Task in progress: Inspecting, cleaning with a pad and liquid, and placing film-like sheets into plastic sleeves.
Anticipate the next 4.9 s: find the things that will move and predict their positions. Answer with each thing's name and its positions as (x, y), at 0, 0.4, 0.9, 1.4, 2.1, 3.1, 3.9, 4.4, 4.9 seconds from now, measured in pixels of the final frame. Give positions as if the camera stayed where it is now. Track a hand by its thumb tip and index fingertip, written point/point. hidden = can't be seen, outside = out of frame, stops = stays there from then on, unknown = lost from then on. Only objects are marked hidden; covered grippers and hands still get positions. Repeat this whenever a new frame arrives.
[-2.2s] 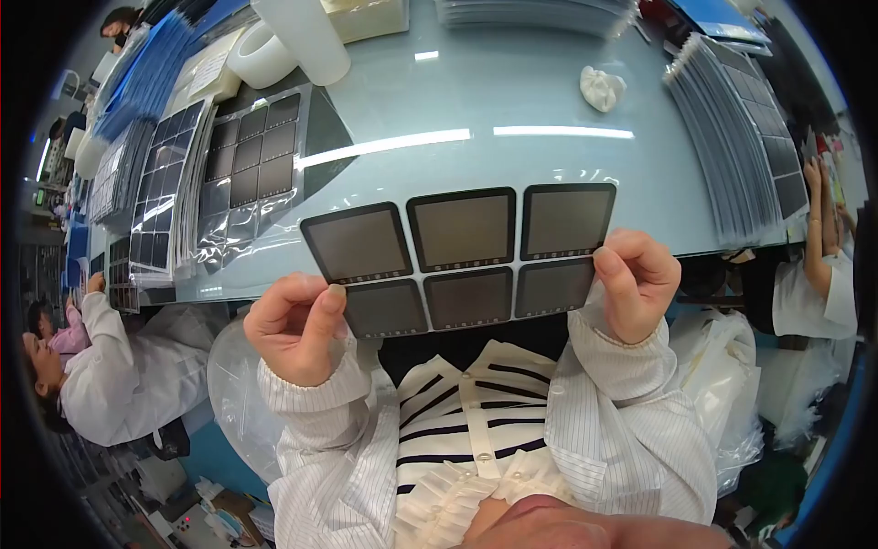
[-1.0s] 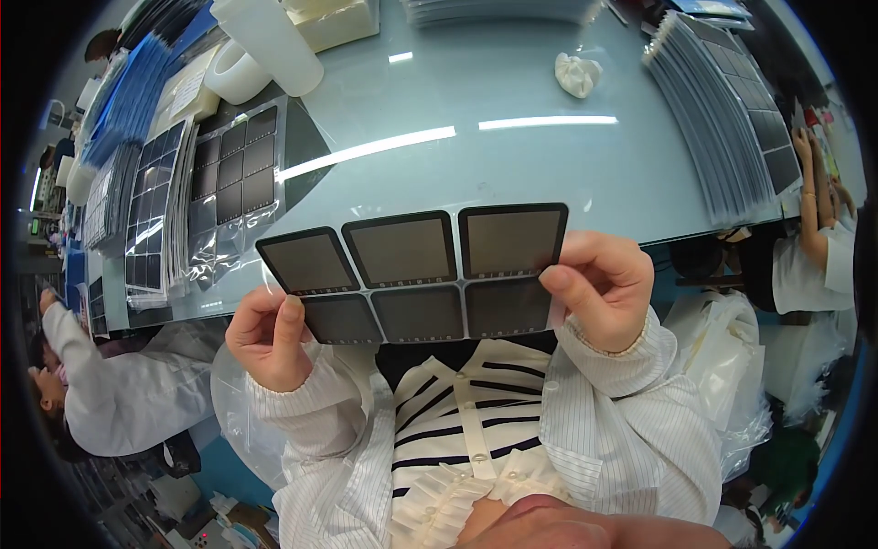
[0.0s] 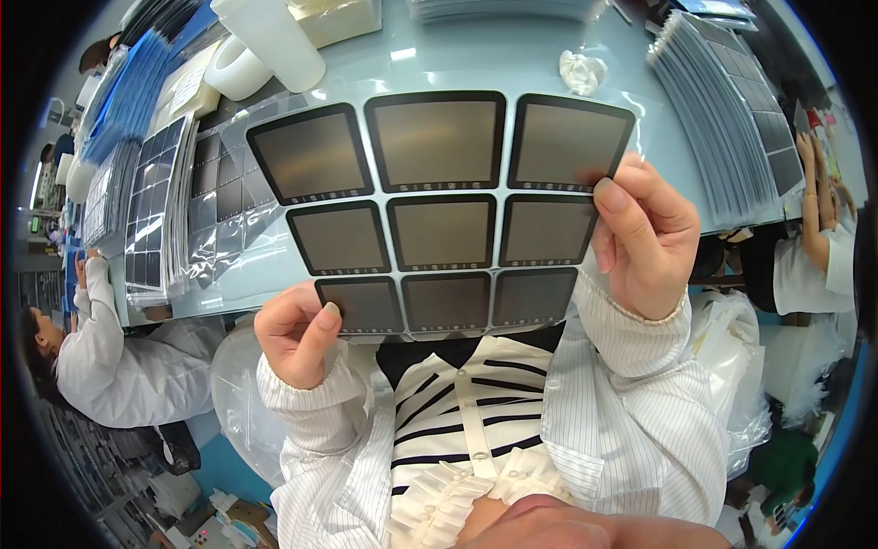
clear film sheet with fifteen dark panels: (440, 220) (501, 222) (532, 187) (501, 177) (410, 178) (422, 216) (488, 201) (483, 196) (427, 202)
left hand: (332, 309)/(328, 328) (385, 328)/(374, 332) (410, 332)/(404, 328) (374, 319)/(366, 328) (306, 312)/(317, 320) (301, 324)/(312, 318) (354, 336)/(363, 323) (346, 318)/(341, 277) (297, 311)/(290, 269)
right hand: (603, 194)/(593, 181) (643, 192)/(632, 178) (680, 163)/(674, 137) (686, 144)/(674, 109) (624, 98)/(598, 53) (673, 43)/(638, 22) (699, 103)/(680, 68) (733, 32)/(710, 21) outside

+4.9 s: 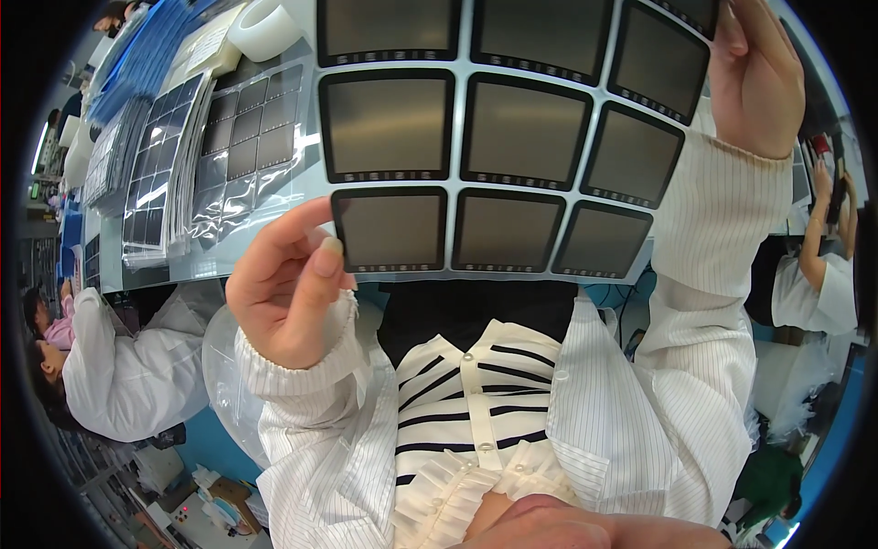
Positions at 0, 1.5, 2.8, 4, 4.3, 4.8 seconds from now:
clear film sheet with fifteen dark panels: (521, 103) (491, 159) (499, 149) (480, 152) (474, 124) (474, 115)
left hand: (329, 249)/(325, 200) (375, 287)/(369, 230) (397, 291)/(377, 227) (392, 283)/(379, 233) (393, 241)/(371, 193) (380, 227)/(380, 184)

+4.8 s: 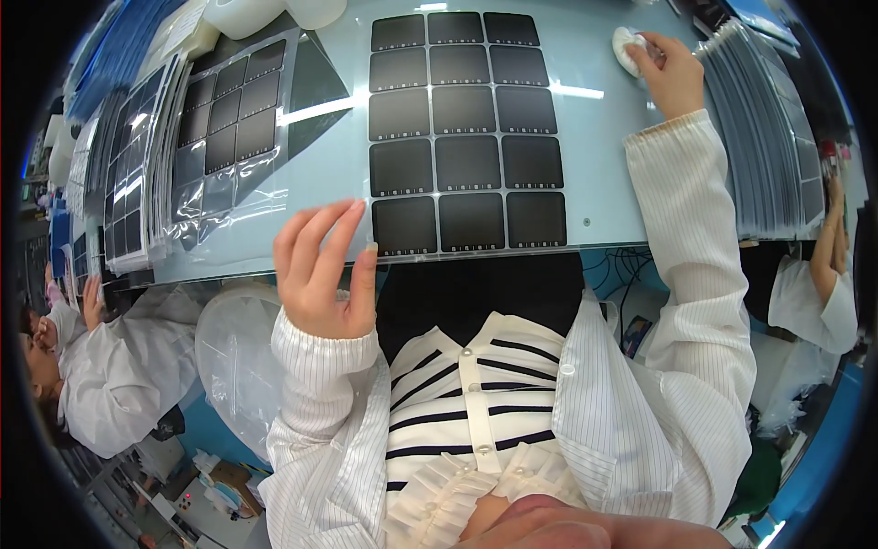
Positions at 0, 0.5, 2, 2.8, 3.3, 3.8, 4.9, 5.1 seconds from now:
clear film sheet with fifteen dark panels: (464, 117) (464, 117) (464, 117) (464, 117) (464, 117) (464, 117) (456, 151) (441, 174)
crumpled white cleaning pad: (630, 51) (560, 102) (371, 245) (449, 137) (385, 267) (551, 148) (520, 133) (434, 243)
left hand: (353, 245)/(352, 199) (360, 252)/(367, 195) (309, 232)/(296, 184) (326, 217)/(312, 172) (322, 221)/(310, 177) (326, 235)/(313, 202) (434, 281)/(458, 296) (419, 311)/(439, 331)
right hand: (626, 43)/(640, 28) (568, 118)/(559, 88) (408, 227)/(388, 202) (476, 106)/(482, 72) (418, 233)/(401, 208) (538, 132)/(538, 103) (528, 126)/(515, 96) (464, 240)/(438, 223)

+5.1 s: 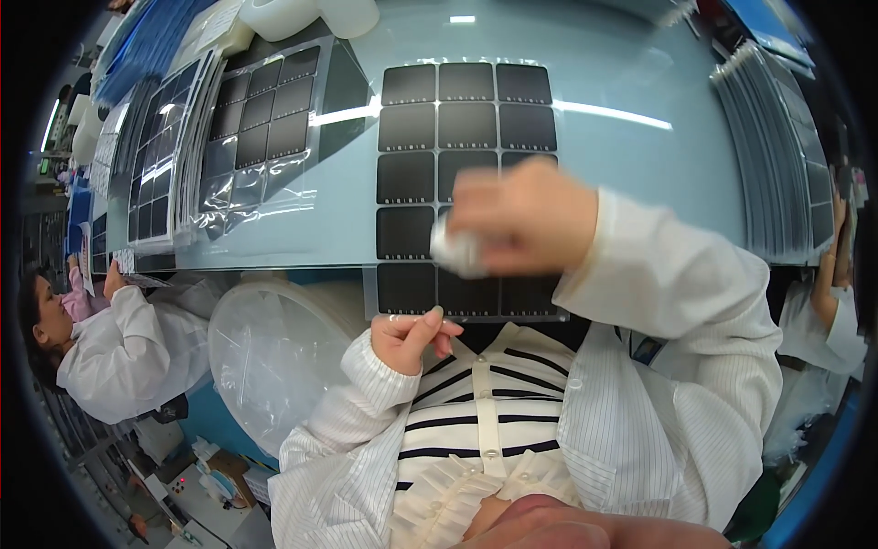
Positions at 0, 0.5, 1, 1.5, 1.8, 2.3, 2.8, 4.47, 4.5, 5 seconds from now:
crumpled white cleaning pad: (458, 243) (465, 67) (382, 216) (436, 51) (410, 57) (415, 176) (473, 116) (463, 231) (467, 230) (569, 103)
left hand: (435, 311)/(453, 333) (448, 327)/(461, 323) (456, 333)/(472, 311) (472, 333)/(487, 319) (471, 331)/(489, 314) (465, 335)/(483, 321) (462, 336)/(480, 318) (458, 337)/(476, 319) (458, 339)/(476, 321) (470, 332)/(481, 320)
right hand: (486, 243)/(462, 225) (471, 73)/(470, 51) (412, 214)/(390, 191) (445, 57)/(442, 38) (418, 63)/(415, 42) (439, 197)/(423, 172) (496, 123)/(484, 97) (506, 182)/(505, 152) (500, 201)/(496, 171) (562, 122)/(572, 96)

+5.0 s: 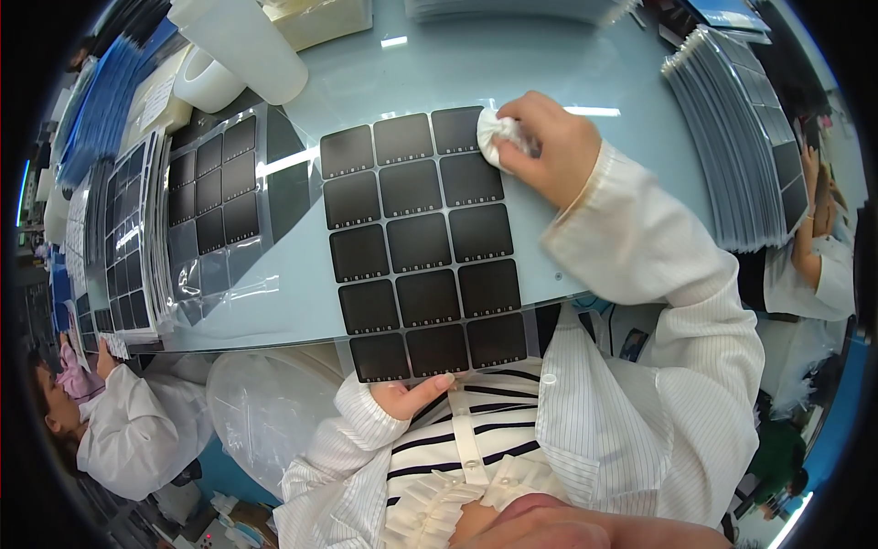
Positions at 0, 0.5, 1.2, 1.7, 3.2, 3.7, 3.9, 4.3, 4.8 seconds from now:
crumpled white cleaning pad: (501, 137) (434, 317) (419, 208) (479, 93) (425, 117) (382, 135) (366, 319) (418, 316) (494, 245)
left hand: (446, 378)/(455, 363) (440, 378)/(450, 365) (442, 381)/(448, 360) (446, 381)/(454, 368) (441, 364)/(454, 370) stops
right hand: (497, 159)/(503, 130) (458, 333)/(448, 323) (436, 212)/(433, 178) (479, 99)/(482, 77) (410, 143)/(407, 116) (387, 145)/(383, 118) (394, 314)/(369, 303) (441, 315)/(418, 295) (502, 258)/(497, 231)

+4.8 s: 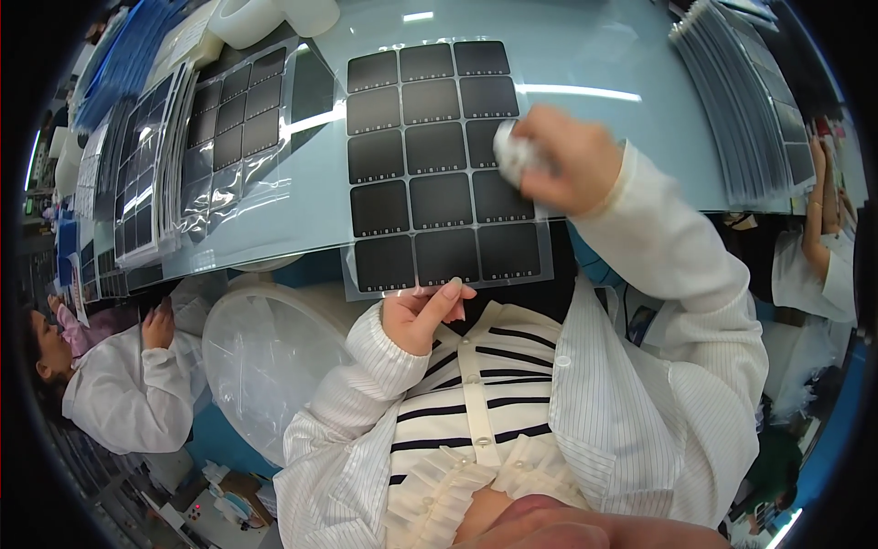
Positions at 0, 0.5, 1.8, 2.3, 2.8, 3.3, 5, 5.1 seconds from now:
clear film sheet with fifteen dark panels: (438, 155) (434, 156) (438, 156) (444, 162) (712, 125) (763, 99) (805, 101) (805, 101)
crumpled white cleaning pad: (517, 154) (497, 129) (630, 72) stops
left hand: (455, 283)/(468, 296) (450, 288)/(464, 300) (452, 290)/(469, 292) (477, 298)/(489, 307) (483, 301)/(491, 303) (485, 286)/(486, 287) (447, 196)/(454, 193) (449, 195)/(455, 191)
right hand: (524, 174)/(521, 144) (514, 142)/(505, 109) (634, 204)/(631, 182) (518, 284)/(506, 288) (808, 197)/(813, 181) (811, 183)/(810, 183) unknown

